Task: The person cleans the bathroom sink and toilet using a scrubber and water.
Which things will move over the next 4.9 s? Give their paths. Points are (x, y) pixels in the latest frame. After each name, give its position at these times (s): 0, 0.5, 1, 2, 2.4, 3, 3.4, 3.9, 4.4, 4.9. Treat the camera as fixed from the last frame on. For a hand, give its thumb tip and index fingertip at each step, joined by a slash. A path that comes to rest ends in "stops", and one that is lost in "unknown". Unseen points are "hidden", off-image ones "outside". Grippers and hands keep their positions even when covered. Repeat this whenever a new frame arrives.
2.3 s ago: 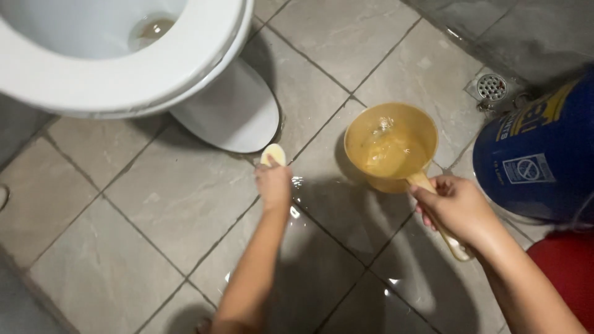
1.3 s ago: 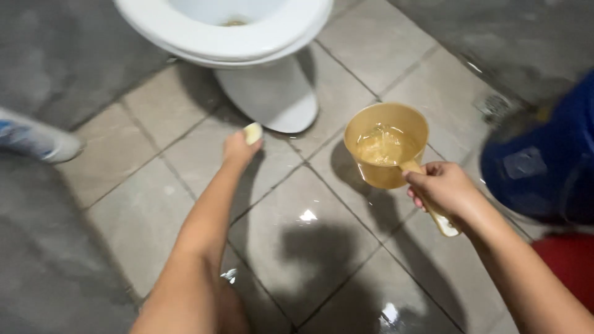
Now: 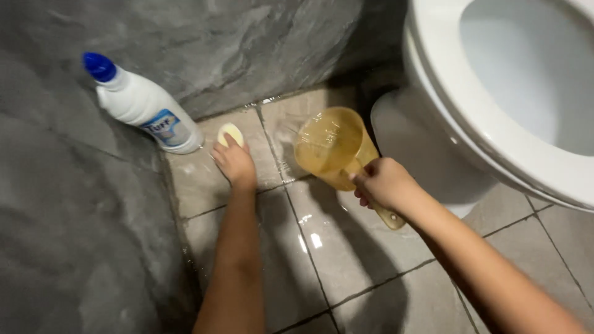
yellow plastic water dipper: (336, 150) (364, 176) (338, 157) outside outside hidden hidden hidden hidden hidden
pale yellow scrub brush: (230, 137) (324, 131) (199, 105) (159, 128) stops
left hand: (249, 145)/(227, 134) (321, 144)/(325, 126) (241, 121)/(218, 102) outside (555, 130)/(541, 115) unknown
right hand: (354, 177)/(362, 191) (378, 207)/(376, 216) (362, 190)/(360, 200) outside outside unknown

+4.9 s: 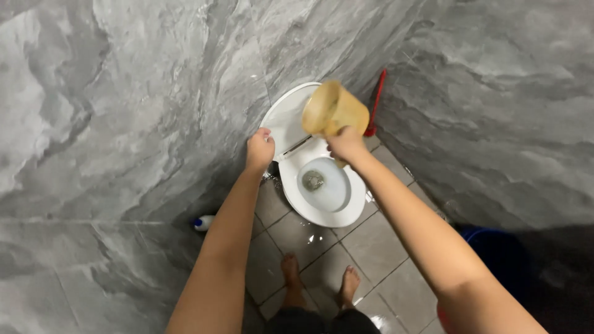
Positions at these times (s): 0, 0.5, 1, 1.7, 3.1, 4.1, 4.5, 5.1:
yellow plastic water dipper: (334, 111) (382, 165) (380, 170) (382, 185) (480, 244) (536, 279) (501, 271) (543, 274)
white toilet lid: (290, 117) (297, 139) (293, 147) (289, 153) (293, 181) stops
left hand: (268, 138)/(267, 131) (276, 139)/(273, 124) (289, 154)/(287, 150) (323, 195)/(326, 181) (430, 234)/(433, 214) (504, 258)/(512, 244) (502, 256)/(515, 245) (498, 245)/(501, 229)
right hand: (329, 139)/(331, 145) (385, 189)/(382, 193) (384, 198)/(382, 200) (385, 215)/(383, 217) (471, 280)/(465, 282) (529, 294)/(526, 295) (494, 281)/(492, 282) (534, 291)/(526, 296)

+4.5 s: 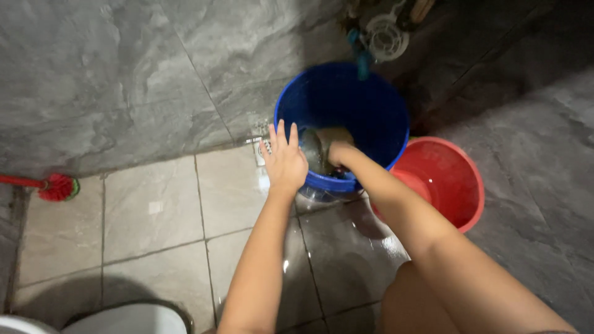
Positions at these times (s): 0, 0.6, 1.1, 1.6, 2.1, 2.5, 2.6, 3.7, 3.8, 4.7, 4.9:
yellow plastic water dipper: (327, 145) (331, 138) (305, 147) (333, 124) (258, 142) outside outside outside outside outside outside
teal plastic tap: (357, 45) (357, 45) (244, 55) (338, 17) hidden hidden hidden hidden hidden hidden hidden
left hand: (298, 149)/(292, 123) (277, 147)/(259, 126) (267, 48)/(247, 16) (346, 20)/outside (176, 137)/(151, 124) outside outside outside outside outside outside
right hand: (332, 160)/(333, 162) (347, 168)/(348, 181) (320, 193)/(322, 201) (333, 178)/(334, 185) (295, 232)/(290, 221) outside outside outside outside outside outside

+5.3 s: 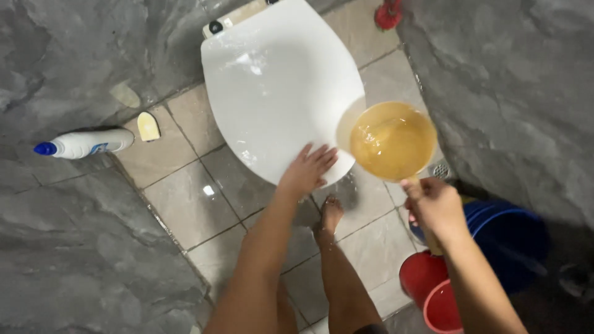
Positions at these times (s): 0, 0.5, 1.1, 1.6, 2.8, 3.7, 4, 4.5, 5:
yellow plastic water dipper: (394, 143) (394, 150) (390, 136) (381, 112) (436, 188) (449, 261) (449, 286) (407, 264) outside
left hand: (325, 180)/(333, 152) (326, 186)/(331, 158) (274, 153)/(243, 138) (321, 132)/(312, 104) (333, 196)/(344, 173) (328, 210)/(319, 178) (355, 265)/(372, 243) (355, 234)/(361, 213) (410, 233)/(401, 232)
right hand: (404, 182)/(407, 194) (399, 186)/(413, 193) (398, 175)/(409, 181) (396, 157)/(403, 164) (442, 230)/(437, 236) (457, 315)/(448, 311) (437, 329)/(431, 332) (386, 308)/(391, 308) outside

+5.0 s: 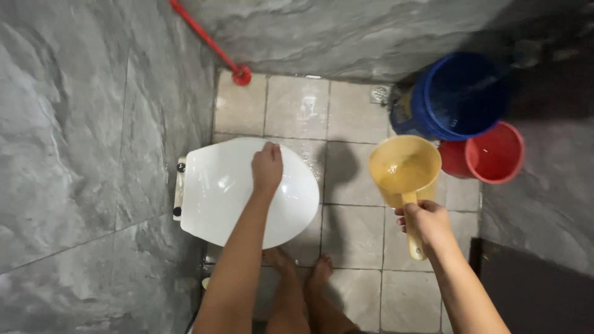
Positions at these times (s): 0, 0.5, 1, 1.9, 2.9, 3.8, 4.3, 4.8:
yellow plastic water dipper: (406, 173) (416, 139) (432, 159) (433, 112) (443, 92) (398, 93) (435, 89) (511, 102)
left hand: (278, 147)/(278, 151) (339, 150)/(333, 143) (390, 135)/(385, 127) (415, 102)/(418, 90) (399, 101)/(393, 82) (280, 99)/(276, 92) (300, 78)/(300, 70) (383, 74)/(383, 62)
right hand: (408, 206)/(403, 207) (387, 186)/(391, 175) (432, 182)/(427, 183) (424, 121)/(424, 122) (444, 112)/(440, 125) (424, 118)/(427, 127) (456, 114)/(454, 130) (517, 119)/(521, 135)

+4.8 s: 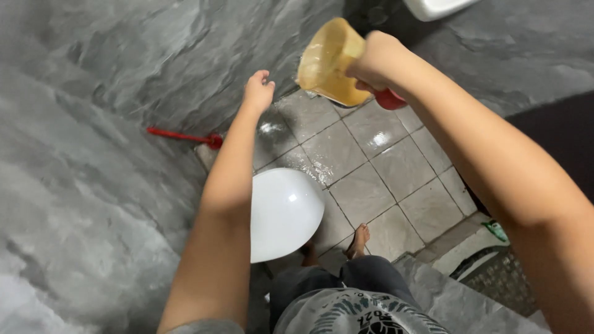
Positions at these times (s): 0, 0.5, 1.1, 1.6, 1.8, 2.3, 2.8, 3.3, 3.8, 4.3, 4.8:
yellow plastic water dipper: (334, 63) (335, 37) (427, 186) (514, 206) (543, 249) outside outside (526, 217) (377, 101) (346, 55) (360, 21)
left hand: (272, 81)/(267, 71) (282, 49)/(281, 34) (334, 101)/(339, 92) (394, 120)/(400, 109) (447, 130)/(455, 121) (536, 183)/(546, 177) (538, 183)/(545, 177) (475, 147)/(484, 140) (340, 71)/(343, 64) (307, 68)/(308, 63) (328, 54)/(325, 43)
right hand: (348, 71)/(362, 80) (353, 57)/(353, 72) (427, 202)/(431, 215) (508, 227)/(502, 230) (547, 271)/(532, 271) (566, 288)/(560, 283) (588, 291)/outside (510, 252)/(497, 243) (379, 141)/(375, 143) (357, 83)/(358, 92) (366, 53)/(375, 51)

